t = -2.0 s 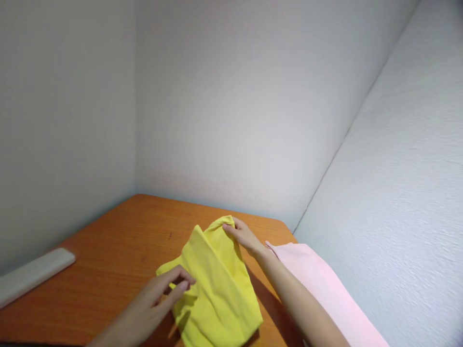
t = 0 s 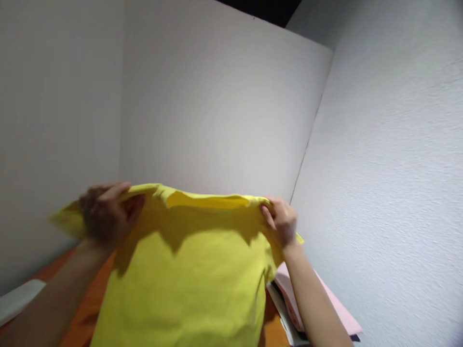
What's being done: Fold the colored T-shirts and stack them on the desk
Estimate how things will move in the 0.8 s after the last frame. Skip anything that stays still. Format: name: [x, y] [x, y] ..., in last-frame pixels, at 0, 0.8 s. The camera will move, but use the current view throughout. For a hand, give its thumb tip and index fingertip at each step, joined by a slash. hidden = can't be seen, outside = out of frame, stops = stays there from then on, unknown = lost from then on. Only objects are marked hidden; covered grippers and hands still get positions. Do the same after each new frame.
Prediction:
yellow T-shirt: [188, 270] [189, 280]
right hand: [262, 207]/[261, 201] [212, 239]/[218, 232]

